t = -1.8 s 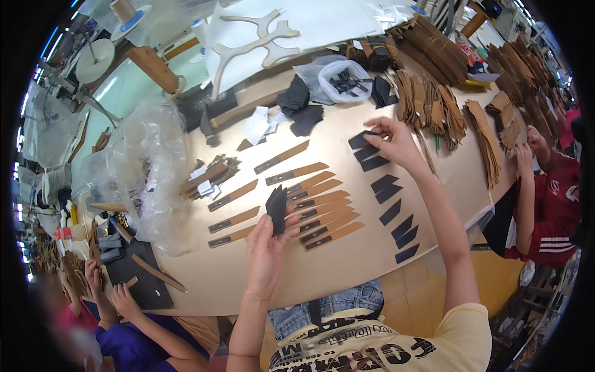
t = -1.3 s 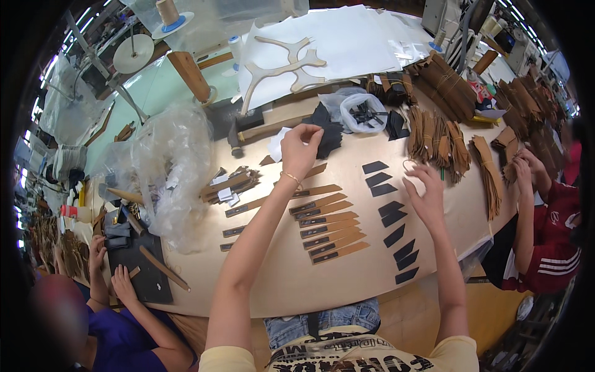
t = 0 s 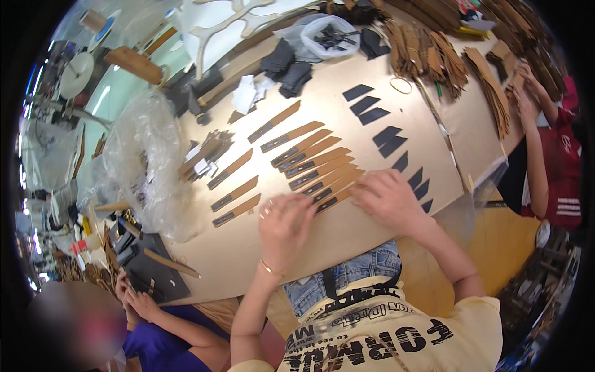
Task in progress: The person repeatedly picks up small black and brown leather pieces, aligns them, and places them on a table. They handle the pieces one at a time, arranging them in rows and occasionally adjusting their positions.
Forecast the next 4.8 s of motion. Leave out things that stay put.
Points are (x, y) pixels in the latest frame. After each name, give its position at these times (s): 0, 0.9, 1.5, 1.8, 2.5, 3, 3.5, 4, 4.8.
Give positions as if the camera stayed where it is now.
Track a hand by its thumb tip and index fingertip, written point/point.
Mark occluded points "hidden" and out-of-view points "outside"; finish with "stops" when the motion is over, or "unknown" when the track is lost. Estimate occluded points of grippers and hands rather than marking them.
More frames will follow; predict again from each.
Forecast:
brown leather strip: (337, 198) (374, 255) (382, 204) (405, 191) (417, 220) (411, 221) stops
left hand: (308, 207)/(306, 196) (354, 235)/(356, 228) (371, 211)/(371, 199) (388, 204)/(392, 193) (394, 236)/(403, 227) (385, 243)/(405, 225) stops
right hand: (362, 201)/(358, 190) (415, 228)/(405, 195) (393, 203)/(396, 170) (418, 190)/(424, 157) (428, 219)/(436, 197) (422, 220)/(430, 199) stops

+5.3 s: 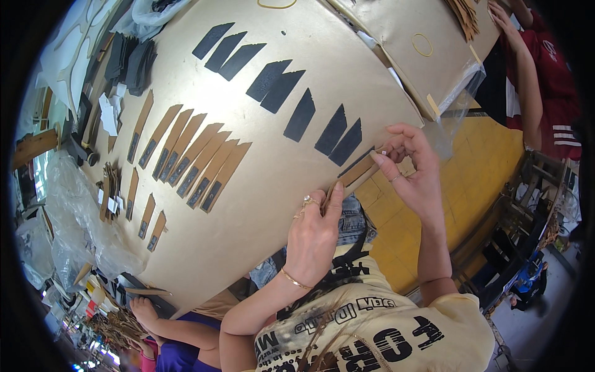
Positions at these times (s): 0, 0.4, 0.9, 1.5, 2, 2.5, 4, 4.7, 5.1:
brown leather strip: (354, 174) (354, 173) (343, 176) (245, 240) (260, 224) (250, 218) (254, 218) (255, 215) (251, 230)
black angled leather piece: (357, 161) (357, 161) (352, 171) (277, 217) (226, 246) (220, 250) (221, 243) (228, 236) (226, 250)
small white tag: hidden hidden hidden hidden hidden hidden (254, 229) (253, 229) (251, 246)
left hand: (329, 213)/(340, 184) (329, 213)/(338, 184) (328, 201)/(338, 184) (245, 253)/(229, 246) (253, 239)/(251, 227) (126, 107)/(120, 108) (254, 247)/(251, 238) (246, 251)/(248, 238) (254, 237)/(236, 225)
right hand: (378, 157)/(386, 129) (378, 162)/(379, 146) (371, 186)/(352, 170) (254, 234)/(248, 220) (269, 230)/(261, 220) (266, 243)/(247, 240) (256, 237)/(240, 209) (267, 226)/(250, 208) (259, 213)/(242, 193)

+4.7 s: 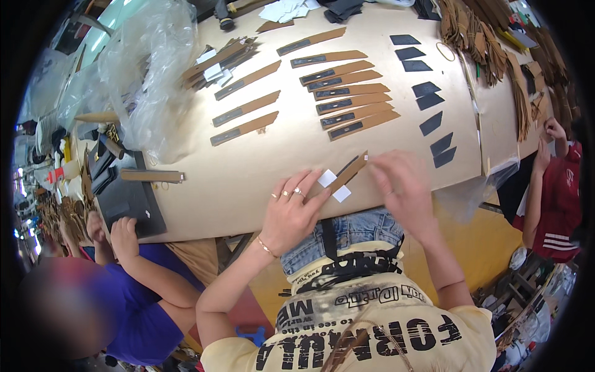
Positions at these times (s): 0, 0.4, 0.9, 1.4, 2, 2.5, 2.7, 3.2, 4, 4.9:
brown leather strip: (346, 175) (340, 184) (337, 184) (215, 98) (213, 61) (213, 61) (213, 61) (213, 61) hidden hidden
small white tag: (335, 186) (328, 198) (258, 150) (191, 105) hidden hidden hidden hidden hidden hidden
brown leather strip: (363, 125) (363, 125) (363, 125) (363, 125) (363, 125) (363, 125) (370, 123) (400, 147) (436, 78) (449, 162)
left hand: (310, 205)/(326, 191) (334, 193)/(330, 171) (335, 195)/(333, 183) (211, 104)/(208, 98) (210, 69)/(205, 52) (302, 158)/(302, 144) (330, 147)/(332, 135) (346, 167)/(357, 159) (407, 91)/(410, 86) (415, 184)/(424, 175)
right hand: (368, 182)/(368, 160) (359, 172)/(359, 147) (359, 182)/(360, 160) (365, 165)/(363, 143) (406, 156)/(409, 147) (410, 150)/(414, 142) (363, 159)/(363, 147) (388, 171)/(413, 136) (438, 84)/(435, 71) (449, 166)/(458, 147)

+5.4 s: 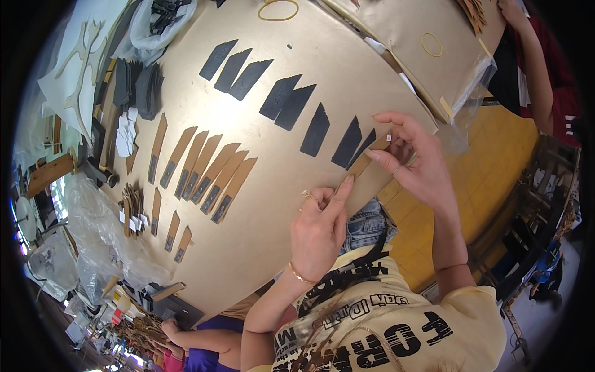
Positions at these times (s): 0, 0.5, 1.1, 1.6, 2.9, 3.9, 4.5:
brown leather strip: (361, 166) (359, 164) (360, 162) (360, 163) (358, 163) (346, 181) (348, 180)
black angled leather piece: (362, 149) (362, 149) (362, 149) (362, 149) (360, 146) (354, 167) (354, 168)
left hand: (340, 209)/(351, 177) (341, 209)/(352, 176) (342, 206)/(351, 174) (341, 205)/(349, 172) (333, 189)/(339, 173) (352, 206)/(351, 181) (352, 206)/(352, 181)
right hand: (374, 156)/(377, 120) (374, 154)/(377, 118) (371, 152)/(378, 116) (373, 151)/(385, 118) (400, 166)/(398, 148) (365, 169)/(375, 157) (371, 170)/(382, 155)

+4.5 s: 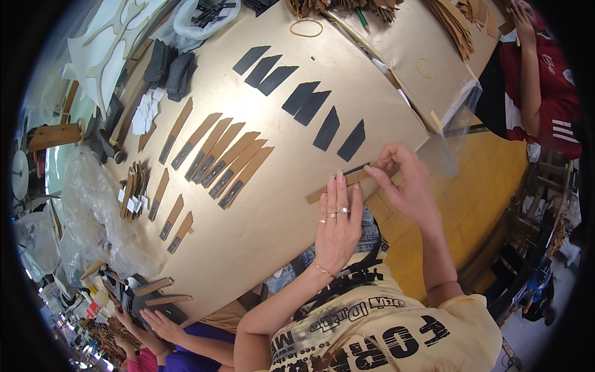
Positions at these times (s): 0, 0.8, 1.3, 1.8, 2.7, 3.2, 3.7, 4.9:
brown leather strip: (351, 179) (349, 179) (332, 189) (319, 200) (326, 198) stops
black angled leather piece: (356, 169) (355, 170) (351, 170) (321, 192) (329, 189) stops
small white tag: hidden hidden hidden hidden hidden hidden (150, 113) (311, 203)
left hand: (351, 209)/(352, 184) (352, 207)/(353, 183) (319, 205)/(311, 189) (313, 225)/(310, 219) (248, 211)/(242, 206) (134, 163)/(132, 160) (143, 121)/(139, 122) (307, 195)/(293, 182)
right hand: (371, 171)/(381, 158) (370, 172)/(374, 162) (352, 204)/(345, 183) (321, 220)/(317, 203) (341, 192)/(338, 179) (340, 187)/(337, 177) (337, 189)/(332, 178) (322, 215)/(325, 192)

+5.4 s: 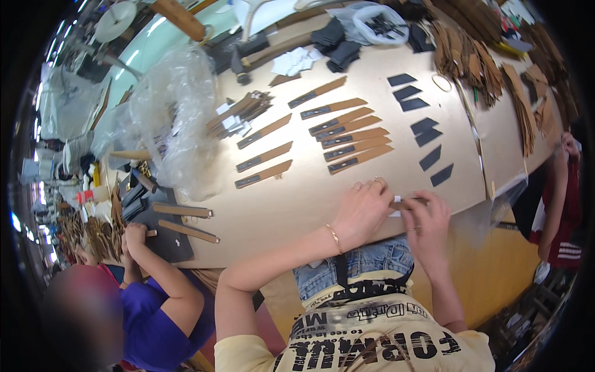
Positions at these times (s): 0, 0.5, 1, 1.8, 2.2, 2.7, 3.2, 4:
brown leather strip: (402, 206) (374, 180) (226, 107) stops
small white tag: (396, 206) hidden hidden hidden (218, 103) stops
brown leather strip: (263, 175) (263, 175) (263, 175) (292, 192) (386, 232) (412, 180) (405, 112) (407, 110)
black angled leather piece: (442, 175) (442, 175) (442, 175) (398, 200) stops
left hand: (388, 209)/(386, 200) (359, 186)/(358, 180) (247, 135)/(242, 120) (278, 207)/(283, 204) (367, 236)/(372, 237) (392, 187)/(396, 179) (388, 121)/(388, 117) (387, 124)/(397, 115)
right hand: (406, 213)/(410, 199) (408, 204)/(413, 187) (428, 196)/(431, 186) (390, 218)/(398, 200) (397, 230)/(406, 192) (429, 174)/(441, 147) (422, 109)/(425, 88) (421, 113)/(429, 93)

